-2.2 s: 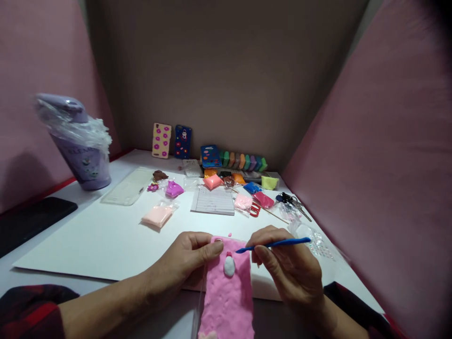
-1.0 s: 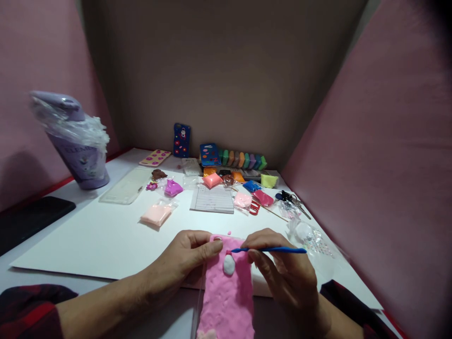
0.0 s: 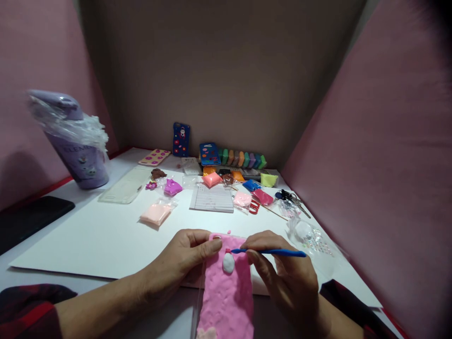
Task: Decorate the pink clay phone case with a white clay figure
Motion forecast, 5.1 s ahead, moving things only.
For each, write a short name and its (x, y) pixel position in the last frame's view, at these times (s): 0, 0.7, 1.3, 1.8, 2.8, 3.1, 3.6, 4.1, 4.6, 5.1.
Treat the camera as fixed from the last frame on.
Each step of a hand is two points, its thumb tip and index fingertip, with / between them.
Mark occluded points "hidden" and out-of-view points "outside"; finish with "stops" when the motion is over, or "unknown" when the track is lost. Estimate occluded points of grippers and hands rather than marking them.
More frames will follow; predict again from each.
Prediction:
left hand: (229, 242)/(225, 258) (228, 243)/(236, 253) (228, 244)/(236, 255) (229, 245)/(237, 255) (229, 247)/(235, 259) (227, 246)/(227, 261) (228, 246)/(231, 261) (228, 245)/(229, 260) (228, 244)/(224, 261) (227, 242)/(229, 257)

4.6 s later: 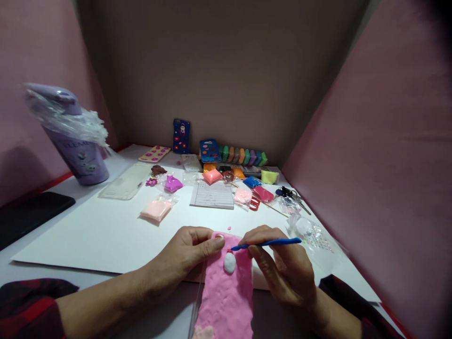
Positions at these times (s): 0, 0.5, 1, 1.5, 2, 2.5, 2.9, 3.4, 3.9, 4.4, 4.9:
left hand: (228, 239)/(224, 256) (228, 237)/(229, 252) (228, 239)/(224, 255) (230, 242)/(231, 257) (230, 243)/(232, 257) (232, 244)/(233, 260) (231, 244)/(231, 260) (230, 242)/(233, 257) stops

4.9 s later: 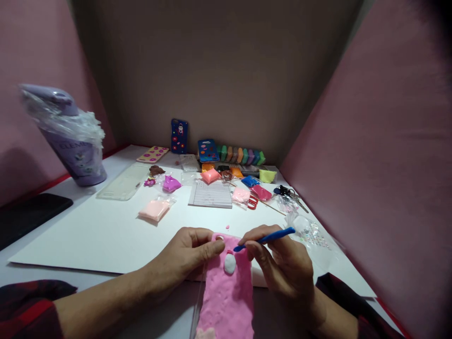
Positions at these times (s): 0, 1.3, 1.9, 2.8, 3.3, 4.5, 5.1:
blue sculpting tool: (264, 239) (265, 249) (264, 248) (267, 246) (264, 246) (263, 243) (266, 238)
right hand: (250, 244)/(244, 244) (249, 250)/(242, 251) (250, 249)/(243, 253) (251, 248)/(244, 248) (255, 252)/(245, 250) (254, 248)/(245, 247) (258, 241)/(250, 245)

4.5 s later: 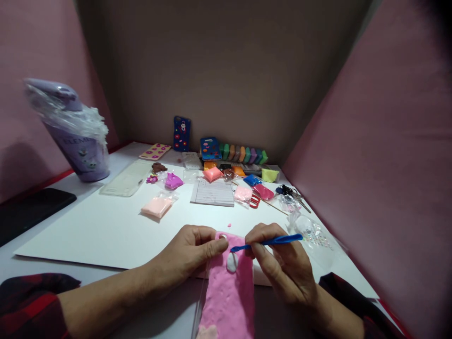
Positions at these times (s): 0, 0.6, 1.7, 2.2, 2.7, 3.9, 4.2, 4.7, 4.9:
blue sculpting tool: (267, 242) (270, 237) (266, 234) stops
right hand: (257, 247)/(249, 246) (262, 240)/(253, 243) (261, 237)/(254, 240) (260, 237)/(253, 238) stops

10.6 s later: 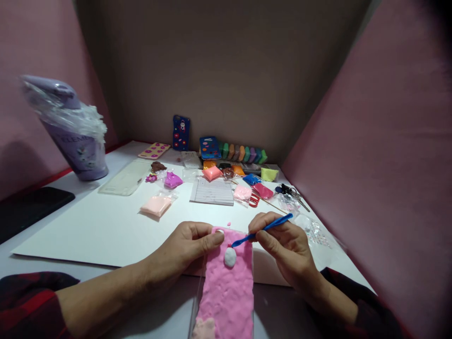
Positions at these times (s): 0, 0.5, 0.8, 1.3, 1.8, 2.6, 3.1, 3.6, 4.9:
pink clay-covered phone case: (227, 285) (226, 284) (224, 284) (217, 269) (214, 267) stops
blue sculpting tool: (262, 230) (262, 230) (268, 218) (258, 223) (246, 230) hidden hidden (244, 214) (244, 214)
tiny pink clay scrap: (229, 223) (229, 223) (229, 223) (229, 223) (229, 223) (226, 218) (223, 214) (219, 210) hidden
left hand: (228, 233)/(236, 245) (228, 233)/(233, 247) (227, 229)/(226, 228) (214, 211)/(213, 212) (200, 215)/(202, 210) (185, 184)/(198, 201) (181, 184)/(199, 201) (220, 200)/(214, 220) (209, 206)/(208, 221)
right hand: (260, 232)/(254, 232) (261, 229)/(256, 230) (259, 219)/(257, 220) (250, 223)/(247, 223) (251, 231)/(237, 229) (237, 221)/(232, 227) (233, 212)/(229, 217) (228, 210)/(225, 205) (229, 218)/(222, 207)

